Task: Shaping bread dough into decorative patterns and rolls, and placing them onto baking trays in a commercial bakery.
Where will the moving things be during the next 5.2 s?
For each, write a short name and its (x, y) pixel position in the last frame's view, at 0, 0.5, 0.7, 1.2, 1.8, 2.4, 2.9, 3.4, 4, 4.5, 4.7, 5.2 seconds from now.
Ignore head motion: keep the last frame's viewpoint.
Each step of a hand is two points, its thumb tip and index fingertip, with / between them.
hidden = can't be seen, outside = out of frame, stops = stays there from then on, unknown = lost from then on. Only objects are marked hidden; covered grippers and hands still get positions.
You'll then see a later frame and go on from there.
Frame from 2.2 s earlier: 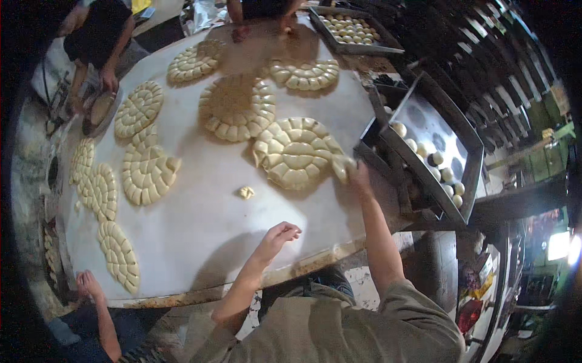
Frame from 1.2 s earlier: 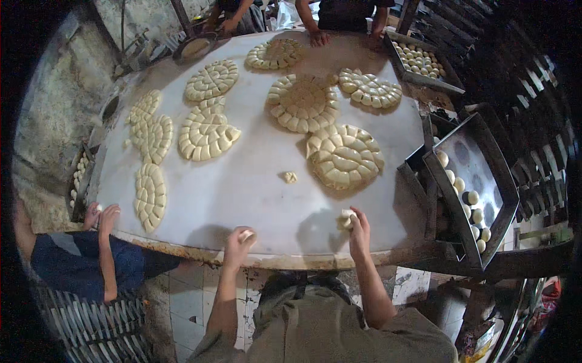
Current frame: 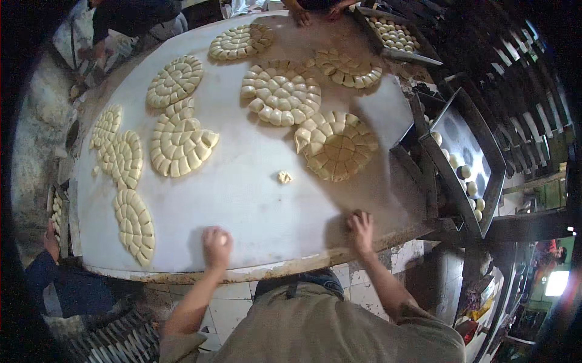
dough piece: (355, 222) (363, 216) (342, 193) (295, 177) (293, 231) (301, 237) (316, 254) (341, 226) (357, 205) (349, 219) (339, 196) (387, 173)
dough piece: (222, 239) (196, 228) (202, 208) (281, 179) (276, 235) (275, 246) (282, 259) (234, 236) (214, 209) (197, 219) (191, 197) (433, 123)
left hand: (225, 234)/(223, 235) (201, 225)/(197, 224) (203, 199)/(202, 199) (281, 178)/(285, 172) (285, 234)/(285, 232) (285, 244)/(280, 243) (282, 246)/(286, 251) (244, 229)/(231, 228) (217, 203)/(215, 202) (202, 215)/(200, 215) (195, 194)/(192, 193) (427, 129)/(431, 115)
right hand: (350, 220)/(353, 212) (357, 212)/(361, 207) (345, 190)/(339, 189) (290, 181)/(291, 178) (288, 239)/(289, 229) (288, 246)/(292, 241) (309, 259)/(306, 254) (331, 225)/(338, 220) (350, 206)/(357, 198) (347, 216)/(349, 210) (341, 198)/(344, 193) (331, 253)/(324, 244)

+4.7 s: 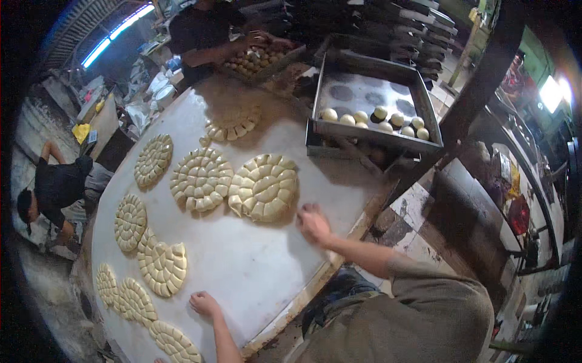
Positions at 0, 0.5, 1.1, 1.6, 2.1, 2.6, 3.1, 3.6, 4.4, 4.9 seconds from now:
dough piece: (305, 220) (325, 172) (354, 101) stops
dough piece: (200, 299) (305, 112) (333, 106) stops
dough piece: hidden hidden hidden (237, 201) (241, 190) (249, 259) (286, 345) (272, 275) (281, 282) (238, 298)
left hand: (201, 296)/(199, 296) (305, 121)/(298, 108) (302, 214)/(298, 213) (232, 200)/(229, 207) (243, 188)/(232, 189) (238, 257)/(240, 254) (291, 344)/(279, 336) (285, 282)/(265, 269) (279, 281)/(278, 275) (248, 294)/(246, 291)
right hand: (301, 222)/(301, 216) (326, 269)/(315, 266) (381, 107)/(380, 98) (335, 208)/(334, 205) (337, 199)/(339, 197) (335, 195)/(337, 192) (315, 226)/(312, 218) (280, 281)/(271, 266) (282, 273)/(275, 262) (312, 223)/(313, 227)

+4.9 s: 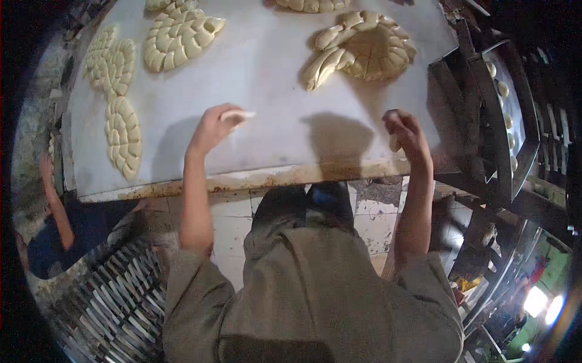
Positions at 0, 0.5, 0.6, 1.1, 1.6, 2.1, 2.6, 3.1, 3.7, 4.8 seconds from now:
dough piece: (236, 116) (260, 89) (270, 111) (288, 136) (287, 159) (235, 150) (263, 133) (254, 118) (223, 135) (518, 106)
dough piece: (395, 132) (389, 98) (373, 114) (334, 134) (324, 160) (390, 144) (380, 131) (390, 122) (398, 134) hidden
left hand: (253, 120)/(252, 115) (268, 84)/(264, 85) (279, 105)/(276, 105) (292, 128)/(297, 134) (302, 165)/(298, 171) (247, 149)/(232, 139) (270, 126)/(268, 125) (260, 110)/(256, 111) (229, 122)/(225, 123) (518, 109)/(519, 104)
right hand: (387, 115)/(382, 119) (379, 92)/(388, 92) (365, 109)/(371, 108) (335, 121)/(328, 112) (305, 166)/(306, 163) (382, 143)/(397, 130) (377, 124)/(382, 122) (384, 111)/(387, 115) (398, 124)/(401, 119) (414, 170)/(409, 155)

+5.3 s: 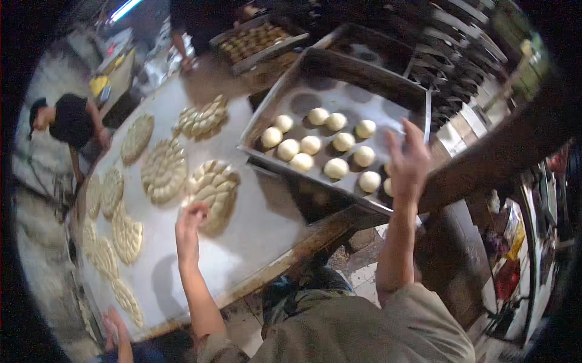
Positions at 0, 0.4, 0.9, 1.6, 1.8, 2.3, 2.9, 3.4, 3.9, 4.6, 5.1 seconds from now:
dough piece: hidden hidden (239, 160) (287, 259) (267, 264) (279, 230) (277, 225) (276, 249) (253, 255) (406, 137) (398, 148)
dough piece: hidden hidden hidden hidden (243, 268) (181, 290) (162, 281) (161, 296) (176, 253) (378, 144) (378, 144)
left hand: (200, 213)/(203, 204) (194, 279)/(194, 276) (189, 289)/(190, 285) (289, 265)/(284, 246) (248, 270)/(247, 263) (184, 287)/(173, 285) (161, 275)/(159, 276) (162, 291)/(160, 291) (176, 254)/(171, 245) (323, 174)/(330, 160) (181, 248)/(183, 250)
right hand: (391, 129)/(405, 120) (221, 197)/(218, 193) (219, 175)/(224, 165) (286, 279)/(275, 261) (270, 270)/(254, 254) (262, 241)/(269, 220) (258, 228)/(261, 224) (258, 249)/(258, 245) (251, 266)/(245, 256) (410, 139)/(421, 134) (263, 271)/(258, 265)

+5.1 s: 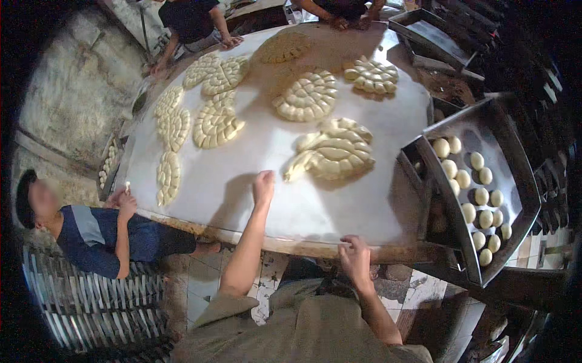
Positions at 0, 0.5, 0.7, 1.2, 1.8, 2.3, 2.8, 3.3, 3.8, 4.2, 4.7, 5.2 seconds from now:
dough piece: hidden (312, 148) (314, 146) (254, 153) (190, 192) (159, 214) (191, 210) (275, 213) (227, 204) (237, 173) (234, 187) (230, 182)
dough piece: hidden hidden hidden (298, 170) (296, 172) (260, 207) (232, 179) (332, 161) (368, 185) (353, 210) (354, 207) (363, 196)
twisted dough scrap: hidden hidden hidden hidden hidden hidden hidden hidden hidden (258, 154) (249, 169) (249, 169)
left hand: (273, 172)/(272, 173) (308, 157)/(309, 166) (310, 140)/(309, 141) (253, 156)/(249, 151) (187, 191)/(185, 188) (153, 216)/(153, 210) (191, 201)/(189, 195) (286, 219)/(284, 213) (236, 211)/(237, 205) (252, 174)/(253, 163) (240, 180)/(238, 180) (238, 178)/(237, 180)
right hand: (343, 247)/(344, 239) (321, 192)/(323, 194) (317, 186)/(322, 185) (319, 180)/(321, 178) (286, 166)/(309, 162) (247, 211)/(246, 205) (235, 167)/(233, 157) (341, 149)/(336, 140) (375, 173)/(372, 164) (364, 206)/(361, 198) (346, 199)/(356, 199) (357, 193)/(363, 189)

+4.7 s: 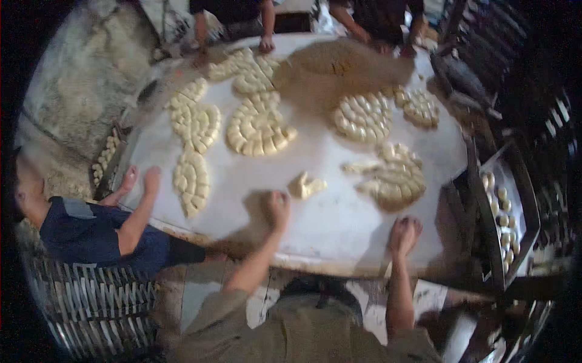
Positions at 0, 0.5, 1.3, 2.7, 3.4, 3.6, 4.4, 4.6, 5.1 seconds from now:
dough piece: (277, 202) (274, 196) (225, 194) hidden hidden hidden hidden hidden hidden
dough piece: (404, 229) (408, 218) (421, 222) (515, 173) hidden hidden hidden hidden hidden
twisted dough scrap: (306, 186) (306, 186) (306, 186) (306, 186) (312, 185) (285, 208) (298, 228) (317, 198) (309, 192)
dough piece: (358, 167) (358, 167) (358, 167) hidden (359, 168) (364, 172) (407, 241) (410, 219) (416, 215)
left hand: (285, 196)/(282, 195) (283, 193)/(282, 195) (230, 193)/(228, 193) (429, 176)/(428, 165) (312, 182)/(309, 175) (278, 198)/(281, 196) (304, 227)/(298, 218) (325, 199)/(320, 198) (315, 194)/(312, 193)
right hand: (396, 221)/(405, 221) (402, 215)/(407, 211) (415, 222)/(421, 212) (515, 177)/(518, 177) (363, 178)/(365, 165) (367, 166)/(370, 160) (403, 240)/(419, 233) (403, 218)/(412, 216) (411, 213)/(417, 208)

